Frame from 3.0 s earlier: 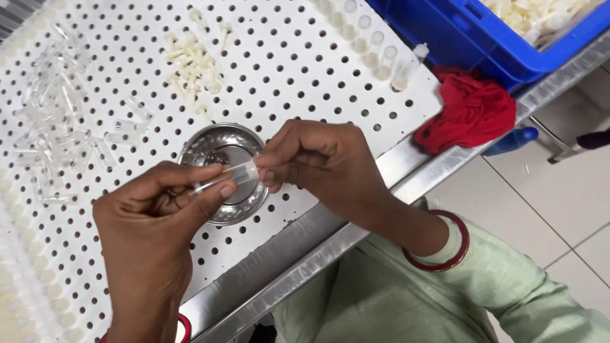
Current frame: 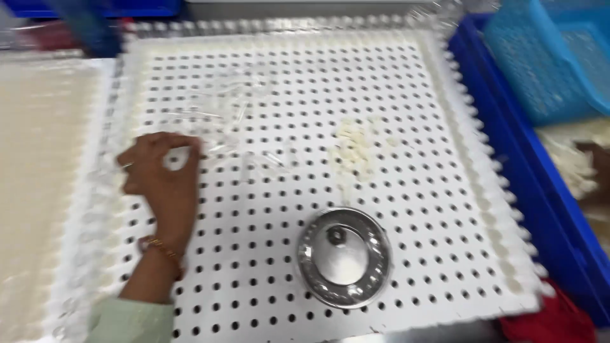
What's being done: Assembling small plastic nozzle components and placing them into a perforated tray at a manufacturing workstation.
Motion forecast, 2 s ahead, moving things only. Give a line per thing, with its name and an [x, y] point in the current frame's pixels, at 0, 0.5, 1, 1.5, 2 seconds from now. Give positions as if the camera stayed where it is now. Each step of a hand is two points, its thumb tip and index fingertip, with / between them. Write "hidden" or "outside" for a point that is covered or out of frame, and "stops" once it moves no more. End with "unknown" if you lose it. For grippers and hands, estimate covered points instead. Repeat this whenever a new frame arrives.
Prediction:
handful of white plastic nozzles: hidden [574, 152] outside outside [366, 72]
left hand: [199, 146]/[194, 146] [196, 120]/[194, 126] [207, 121]/[203, 127] [183, 118]/[182, 124] [162, 120]/[167, 115]
right hand: [570, 155]/[575, 106] [569, 188]/[576, 133] outside outside [363, 98]/[361, 48]

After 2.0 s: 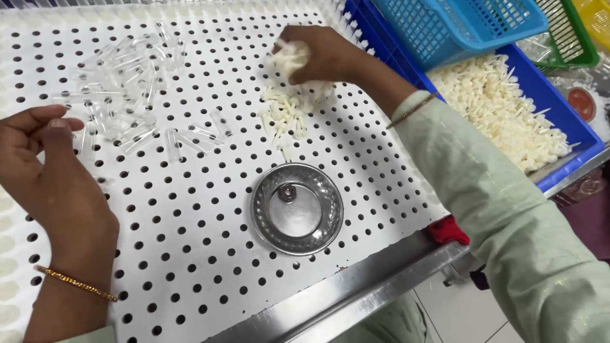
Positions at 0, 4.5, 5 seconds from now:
handful of white plastic nozzles: [291, 59] hidden [275, 98]
left hand: [60, 124]/[68, 117] [100, 116]/[94, 103] [103, 122]/[98, 110]

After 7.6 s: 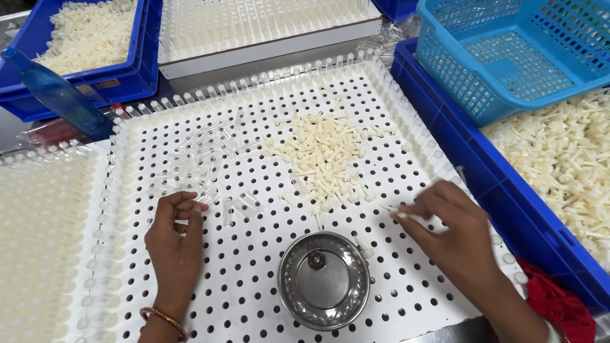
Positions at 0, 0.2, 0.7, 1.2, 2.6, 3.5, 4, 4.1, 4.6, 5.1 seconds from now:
white plastic nozzle: [394, 212] [421, 257] [429, 293] [424, 285] [432, 279] outside hidden hidden hidden hidden
clear plastic tube: hidden hidden hidden [184, 220] [314, 289] outside hidden hidden hidden hidden
white plastic nozzle: hidden [407, 226] [407, 226] [407, 226] [407, 226] [392, 253] [385, 265] [380, 268] [414, 308] [409, 339]
clear plastic tube: hidden hidden hidden hidden [150, 276] [150, 276] [150, 276] [147, 292] [278, 329] [307, 307]
left hand: [194, 210]/[192, 197] [190, 211]/[186, 197] [190, 208]/[189, 195] [197, 208]/[194, 195] [307, 296]/[319, 280] outside outside [134, 316]/[137, 303] [291, 336]/[298, 315] [336, 314]/[335, 297]
right hand: [396, 218]/[408, 210] [425, 261]/[433, 253] [416, 293]/[433, 287] [416, 286]/[430, 284] [423, 274]/[430, 272] [375, 298]/[365, 285] [390, 270]/[378, 259] [388, 270]/[387, 267] [412, 312]/[418, 309] [420, 340]/[429, 326]

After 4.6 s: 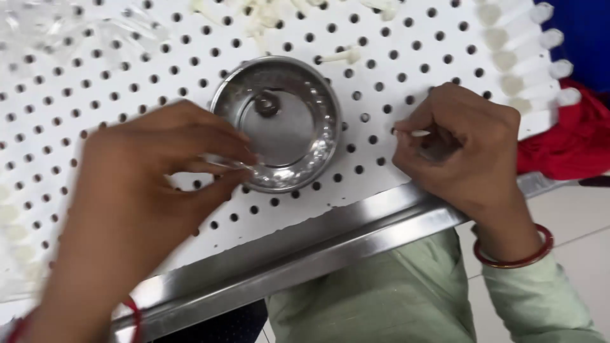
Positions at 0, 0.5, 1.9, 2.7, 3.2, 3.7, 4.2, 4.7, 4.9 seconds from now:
white plastic nozzle: [408, 132] [392, 175] hidden hidden hidden hidden hidden hidden hidden
clear plastic tube: [227, 163] [266, 136] hidden hidden hidden hidden hidden hidden hidden
white plastic nozzle: [343, 56] [343, 56] [417, 101] [429, 131] [366, 203] [306, 175] [59, 235] hidden hidden
clear plastic tube: hidden hidden hidden [266, 132] [311, 187] [267, 182] [29, 238] hidden hidden
clear plastic tube: hidden hidden hidden hidden hidden hidden hidden [17, 44] [29, 52]
left hand: [234, 176]/[240, 151] [300, 145]/[299, 123] [21, 101]/outside [279, 142]/[280, 111] [321, 198]/[325, 181] [281, 189]/[264, 169] [51, 227]/[29, 227] [29, 60]/[5, 50] [52, 72]/[27, 57]
right hand: [404, 138]/[415, 134] [411, 174]/[430, 160] [399, 109]/[409, 99] [429, 133]/[440, 124] [396, 197]/[397, 188] [335, 173]/[325, 162] unknown

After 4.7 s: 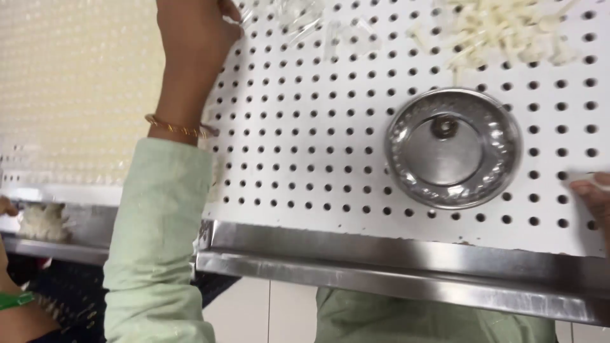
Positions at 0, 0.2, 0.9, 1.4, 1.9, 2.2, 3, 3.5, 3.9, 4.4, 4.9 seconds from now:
white plastic nozzle: [581, 178] [600, 187] [582, 222] [450, 178] [214, 154] hidden hidden hidden hidden hidden hidden
clear plastic tube: [240, 19] [255, 30] [455, 141] [417, 185] [202, 151] hidden hidden hidden hidden hidden hidden
white plastic nozzle: hidden hidden hidden hidden hidden [558, 91] [571, 206] [519, 245] [480, 228] [217, 139] hidden
clear plastic tube: hidden hidden hidden hidden hidden hidden [425, 170] [448, 216] [445, 220] [206, 134] [203, 130]
white plastic nozzle: hidden hidden hidden hidden hidden hidden hidden [549, 91] [549, 91] [512, 91] [485, 90]
left hand: [240, 33]/[232, 22] [261, 48]/[252, 33] [459, 151]/[465, 130] [418, 182]/[412, 165] [217, 158]/[206, 149] [264, 69]/[260, 54] [427, 185]/[439, 161] [454, 226]/[462, 201] [444, 238]/[446, 215] [229, 130]/[220, 123] [226, 129]/[217, 113]
right hand: [584, 192]/[585, 189] [585, 197]/[609, 209] [579, 231]/outside [519, 181]/[537, 139] [515, 110]/[522, 72] [574, 92]/[593, 54] [568, 208]/[597, 204] [533, 257]/[558, 247] [504, 241]/[518, 239] [517, 109]/[506, 89] [482, 98]/[488, 75]

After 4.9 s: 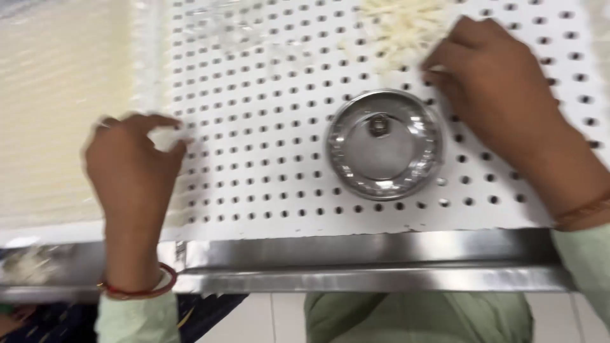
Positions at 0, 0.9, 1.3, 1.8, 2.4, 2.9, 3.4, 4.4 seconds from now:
white plastic nozzle: [435, 70] [546, 159] [542, 195] [422, 165] [194, 129] hidden hidden hidden
clear plastic tube: hidden [393, 163] [400, 141] [369, 185] [185, 124] hidden hidden hidden
white plastic nozzle: hidden hidden hidden hidden [488, 35] [546, 79] [517, 154] [467, 218]
clear plastic tube: hidden hidden hidden hidden hidden hidden [370, 132] [425, 209]
left hand: [195, 135]/[184, 121] [397, 173]/[403, 151] [407, 151]/[406, 129] [367, 194]/[363, 173] [199, 124]/[188, 120] [290, 59]/[282, 48] [371, 142]/[379, 120] [410, 224]/[402, 203]
right hand: [435, 77]/[437, 55] [547, 166]/[552, 147] [517, 208]/[530, 184] [453, 159]/[463, 124] [493, 40]/[505, 30] [532, 89]/[549, 77] [506, 158]/[527, 147] [492, 226]/[496, 222]

